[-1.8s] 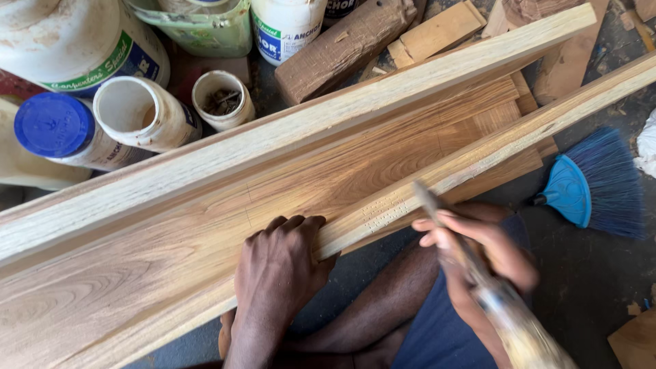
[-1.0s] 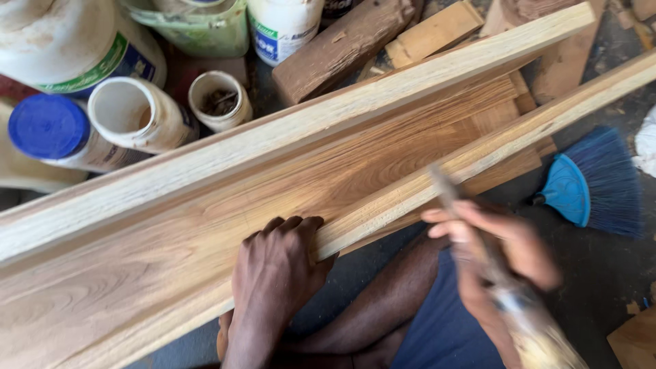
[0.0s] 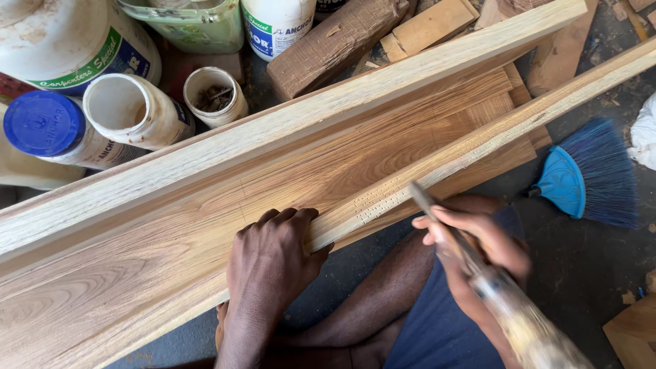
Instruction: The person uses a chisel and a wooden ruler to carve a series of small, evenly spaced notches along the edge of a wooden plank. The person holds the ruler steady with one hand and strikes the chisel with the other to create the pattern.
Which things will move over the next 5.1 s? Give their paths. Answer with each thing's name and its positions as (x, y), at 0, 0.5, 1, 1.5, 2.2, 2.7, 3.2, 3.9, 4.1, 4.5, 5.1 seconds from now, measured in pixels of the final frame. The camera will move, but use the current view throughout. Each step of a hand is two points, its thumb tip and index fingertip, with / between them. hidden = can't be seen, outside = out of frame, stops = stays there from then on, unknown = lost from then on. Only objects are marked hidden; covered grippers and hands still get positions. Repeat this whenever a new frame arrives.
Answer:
chisel with worn wooden handle: (492, 285) (529, 307) (496, 279) (515, 291) (500, 275) (500, 285) (516, 279) (503, 277) (513, 281) (501, 266) (524, 279)
right hand: (436, 235)/(439, 210) (485, 241)/(503, 220) (439, 240)/(439, 215) (467, 205)/(442, 205) (443, 214)/(450, 190) (437, 254)/(440, 205) (454, 223)/(454, 203) (442, 227)/(444, 197) (461, 197)/(432, 201) (438, 219)/(439, 191) (467, 183)/(434, 189)

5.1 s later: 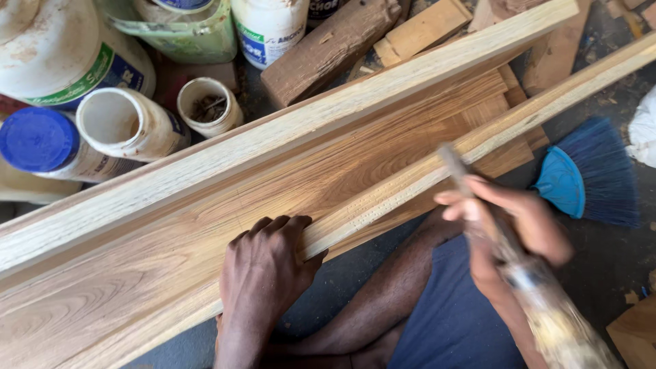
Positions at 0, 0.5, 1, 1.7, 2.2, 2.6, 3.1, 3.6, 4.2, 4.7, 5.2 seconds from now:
chisel with worn wooden handle: (523, 275) (505, 266) (528, 280) (514, 276) (506, 257) (508, 252) (531, 263) (556, 288) (534, 265) (524, 261) (510, 261)
right hand: (464, 179)/(432, 186) (446, 227)/(447, 195) (475, 223)/(483, 193) (461, 205)/(446, 185) (449, 208)/(447, 179) (441, 204)/(439, 176) (465, 202)/(466, 182) (516, 190)/(482, 198) (476, 206)/(485, 180) (461, 199)/(467, 164) (450, 209)/(451, 178)

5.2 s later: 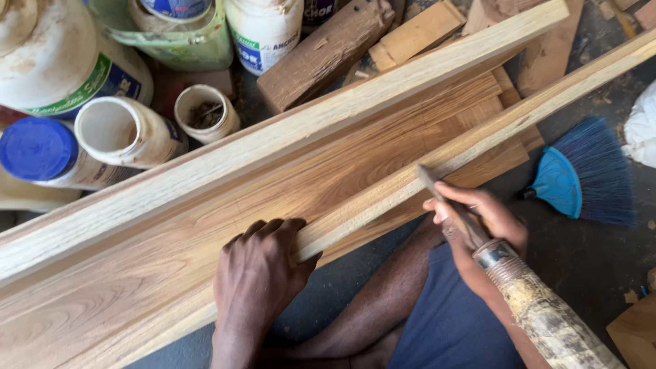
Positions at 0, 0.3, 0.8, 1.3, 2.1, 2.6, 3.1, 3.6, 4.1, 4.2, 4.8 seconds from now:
chisel with worn wooden handle: (500, 262) (506, 266) (534, 267) (516, 261) (515, 253) (535, 270) (534, 268) (529, 248) (561, 268) (524, 246) (557, 256)
right hand: (442, 212)/(441, 182) (444, 218)/(445, 189) (474, 204)/(476, 180) (449, 205)/(452, 181) (450, 204)/(449, 177) (472, 207)/(476, 187) (465, 208)/(454, 189) (459, 196)/(459, 171) (503, 194)/(511, 171) (454, 192)/(454, 169) (502, 180)/(508, 151)

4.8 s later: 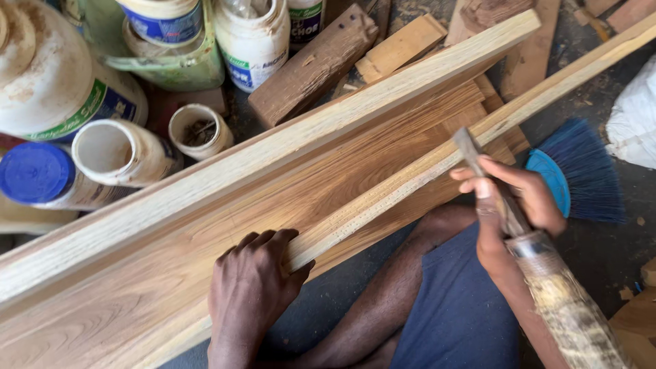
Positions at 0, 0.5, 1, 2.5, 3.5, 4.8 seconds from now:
chisel with worn wooden handle: (533, 251) (509, 241) (528, 260) (522, 364) (434, 357) (443, 350)
left hand: (304, 267)/(291, 227) (307, 264)/(290, 230) (303, 269)/(285, 234) (285, 301)/(272, 268) (295, 309)/(283, 291) (295, 309)/(286, 300)
right hand: (479, 182)/(483, 154) (447, 199)/(446, 170) (472, 203)/(474, 179) (481, 325)/(490, 320) (398, 326)/(393, 297) (396, 319)/(409, 312)

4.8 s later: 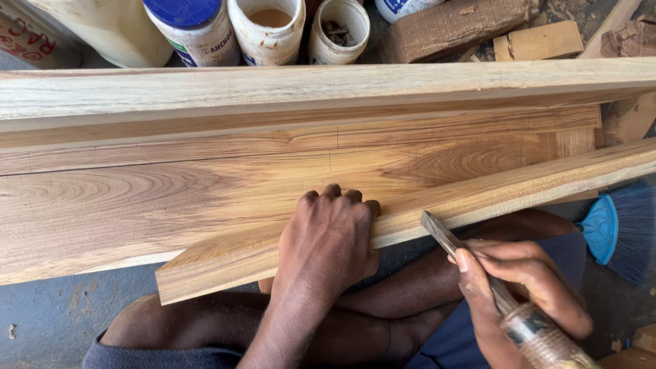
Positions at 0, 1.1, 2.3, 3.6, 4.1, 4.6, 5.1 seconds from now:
chisel with worn wooden handle: (521, 322) (514, 322) (545, 339) (513, 306) (543, 348) (508, 326) (535, 320)
left hand: (363, 243)/(355, 231) (363, 241)/(367, 208) (357, 247)/(361, 204) (358, 250)/(362, 204) (356, 247)/(365, 202) (354, 253)/(355, 209) (356, 251)/(362, 199)
right hand: (473, 282)/(484, 280) (468, 265)/(483, 258) (491, 278)/(503, 265) (473, 260)/(475, 252) (503, 264)/(473, 246) (470, 247)/(449, 234) (488, 254)/(492, 243)

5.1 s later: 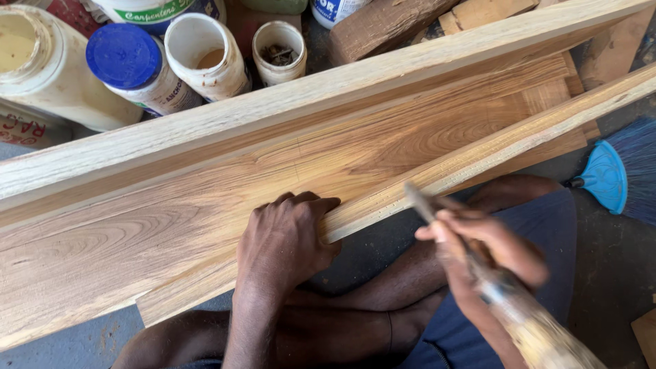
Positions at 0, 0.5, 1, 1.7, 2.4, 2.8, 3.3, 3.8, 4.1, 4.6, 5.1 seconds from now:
chisel with worn wooden handle: (496, 287) (514, 296) (494, 278) (507, 294) (529, 314) (509, 307) (518, 323) outside outside (382, 340) (387, 333)
left hand: (334, 250)/(334, 200) (337, 253)/(331, 206) (334, 248)/(330, 205) (333, 249)/(330, 201) (341, 244)/(338, 180) (481, 334)/(527, 317) (521, 340)/(542, 327) outside (403, 354)/(344, 331) (383, 266)/(371, 238) (381, 260)/(375, 232)
right hand: (444, 231)/(448, 219) (483, 211)/(446, 204) (448, 243)/(454, 228) (449, 242)/(458, 228) (517, 299)/(523, 282) (521, 292)/(521, 275) (523, 288)/(522, 270) (524, 283)/(518, 263) (521, 262)/(514, 244) (523, 223)/(516, 206) (428, 137)/(420, 118)

